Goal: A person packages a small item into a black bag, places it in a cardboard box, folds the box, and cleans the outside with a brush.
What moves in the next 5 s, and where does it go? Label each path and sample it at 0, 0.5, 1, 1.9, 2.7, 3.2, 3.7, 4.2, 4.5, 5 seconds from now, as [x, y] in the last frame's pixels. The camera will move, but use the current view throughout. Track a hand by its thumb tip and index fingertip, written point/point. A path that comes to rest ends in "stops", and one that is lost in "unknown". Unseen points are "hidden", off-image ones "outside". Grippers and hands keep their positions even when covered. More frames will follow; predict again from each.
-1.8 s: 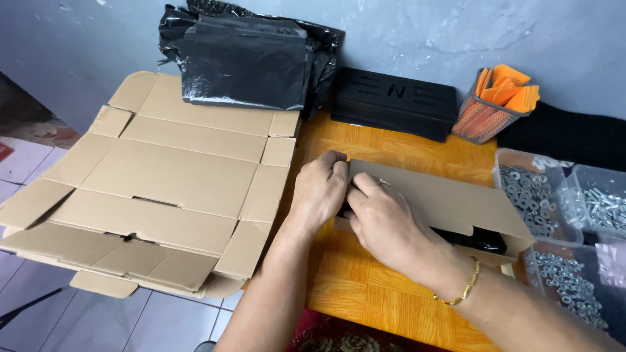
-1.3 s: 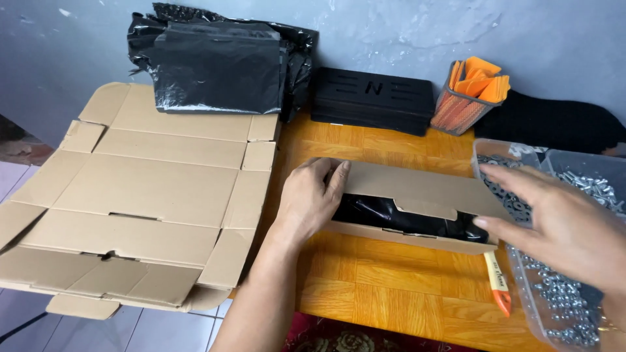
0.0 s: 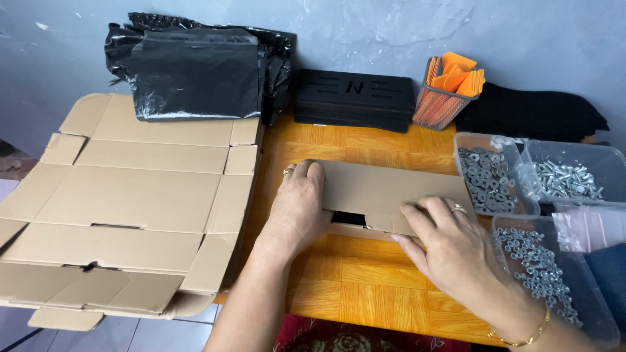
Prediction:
left hand: [317, 211]/[319, 185] [330, 184]/[318, 184] [326, 181]/[302, 152] [361, 216]/[346, 175] [366, 218]/[363, 181] [361, 223]/[368, 182] [363, 221]/[360, 182] [364, 216]/[362, 208] [360, 222]/[363, 210] [373, 217]/[363, 211]
right hand: [396, 239]/[406, 205] [447, 232]/[464, 195] [440, 226]/[449, 188] [407, 227]/[409, 190] [408, 226]/[397, 207] [409, 239]/[396, 205] [419, 226]/[416, 196] [413, 240]/[408, 227] [407, 240]/[404, 230] [406, 240]/[403, 226]

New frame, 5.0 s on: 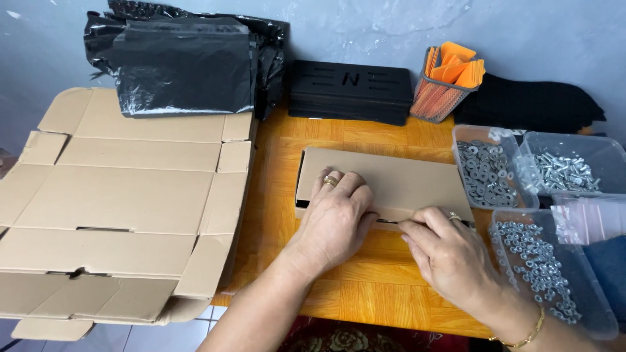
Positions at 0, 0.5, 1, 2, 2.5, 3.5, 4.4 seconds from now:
left hand: [372, 214]/[361, 208] [374, 216]/[366, 205] [353, 205]/[364, 206] [361, 216]/[362, 203] [366, 212]/[364, 205] [365, 206]/[362, 204] [362, 209]/[359, 204]
right hand: [405, 236]/[402, 222] [405, 227]/[405, 219] [405, 216]/[407, 215] [384, 225]/[382, 222] [377, 220]/[384, 218] [378, 214]/[385, 215] [376, 209]/[384, 209]

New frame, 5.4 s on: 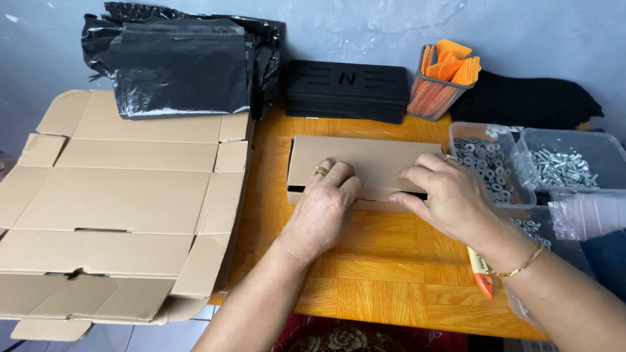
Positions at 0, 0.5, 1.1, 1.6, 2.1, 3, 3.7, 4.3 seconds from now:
left hand: [355, 193]/[351, 197] [359, 203]/[352, 196] [370, 198]/[355, 191] [370, 193]/[354, 188] [372, 199]/[354, 189] [373, 201]/[354, 190] [373, 200]/[359, 194] [357, 200]/[354, 194]
right hand: [399, 199]/[400, 178] [400, 209]/[405, 206] [397, 211]/[394, 207] [402, 219]/[391, 208] [393, 219]/[388, 209] [389, 226]/[388, 207] [388, 210]/[388, 193] [385, 203]/[388, 200]

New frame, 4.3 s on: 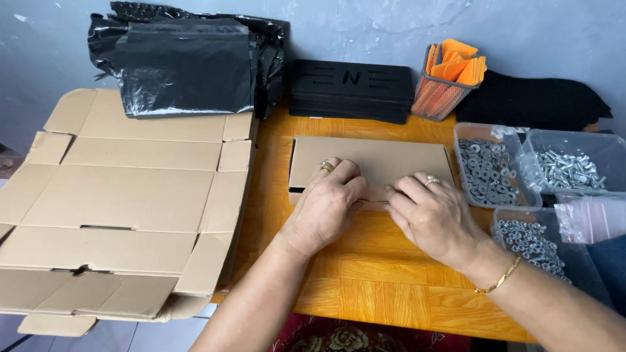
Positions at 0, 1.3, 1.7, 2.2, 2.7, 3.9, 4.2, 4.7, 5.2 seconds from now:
small brown cardboard box: [372, 173] [377, 174] [373, 175] [375, 175] [378, 196] [389, 200] [388, 199] [380, 196] [381, 198]
paintbrush with orange-tipped handle: [468, 236] [468, 236] [468, 236] [468, 236] [468, 236] [545, 176] [380, 172] [391, 166] [376, 152]
left hand: [360, 201]/[358, 195] [350, 167]/[344, 169] [326, 173]/[297, 145] [311, 168]/[293, 151] [317, 183]/[293, 169] [347, 238]/[336, 163] [367, 249]/[324, 157] [363, 204]/[285, 155] [361, 209]/[302, 157]
right hand: [388, 203]/[392, 200] [413, 197]/[413, 190] [381, 205]/[421, 172] [334, 205]/[352, 161] [416, 210]/[412, 189] [556, 168]/[565, 156] [403, 165]/[397, 152] [415, 164]/[408, 149] [385, 150]/[381, 140]

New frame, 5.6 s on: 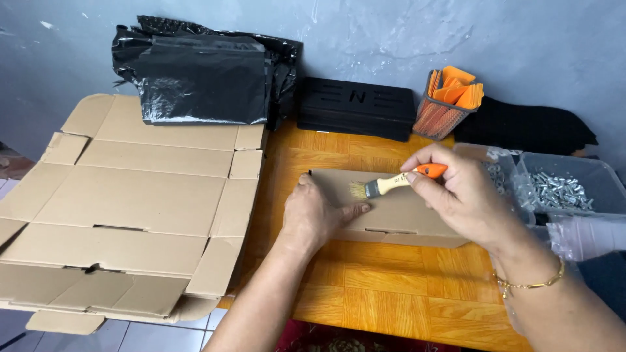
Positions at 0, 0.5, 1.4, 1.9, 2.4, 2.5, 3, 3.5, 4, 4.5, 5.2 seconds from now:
paintbrush with orange-tipped handle: [396, 182] [350, 183] [407, 174] [402, 247] [399, 261] [461, 240] [468, 199] [447, 191] [431, 213] [404, 242] [469, 206]
left hand: [365, 208]/[310, 184] [362, 218]/[314, 186] [381, 224]/[339, 152] [359, 251]/[344, 178] [355, 248]/[345, 176] [352, 248]/[346, 176] [347, 249]/[342, 179] [348, 248]/[339, 181] [341, 247]/[333, 173] [342, 245]/[333, 173] [333, 242]/[329, 166]
right hand: [413, 178]/[404, 170] [349, 189]/[343, 179] [418, 167]/[416, 166] [411, 267]/[408, 248] [411, 280]/[415, 266] [472, 254]/[476, 243] [467, 212]/[478, 207] [443, 200]/[447, 193] [438, 224]/[440, 216] [408, 265]/[411, 253] [472, 214]/[480, 211]

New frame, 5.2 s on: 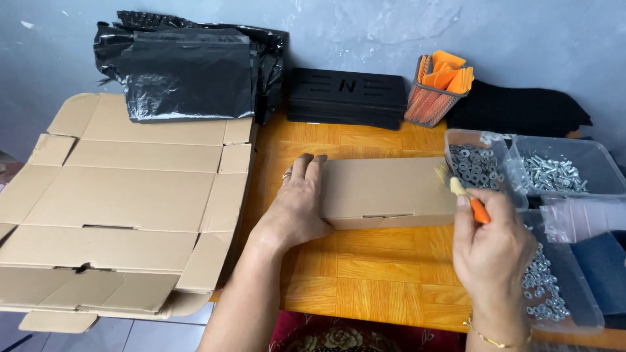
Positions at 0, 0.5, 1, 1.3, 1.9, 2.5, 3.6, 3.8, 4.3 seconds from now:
small brown cardboard box: [385, 193] [390, 185] [387, 177] [379, 174] [377, 164] [379, 170] [362, 179] [363, 177] [368, 180]
paintbrush with orange-tipped handle: [461, 192] [474, 187] [500, 213] [366, 255] [365, 241] [478, 195] [392, 155] [436, 139] [313, 126]
left hand: [326, 234]/[319, 157] [353, 215]/[326, 167] [342, 182]/[328, 158] [333, 176]/[321, 156] [329, 162]/[319, 156] [339, 184]/[322, 154] [344, 198]/[361, 165] [351, 206]/[365, 176] [359, 202]/[377, 186]
right hand: [464, 199]/[473, 196] [487, 195]/[495, 192] [516, 223]/[527, 222] [382, 283]/[380, 262] [390, 272]/[393, 249] [498, 206]/[501, 198] [401, 152]/[403, 142] [440, 116]/[455, 121] [314, 115]/[314, 111]

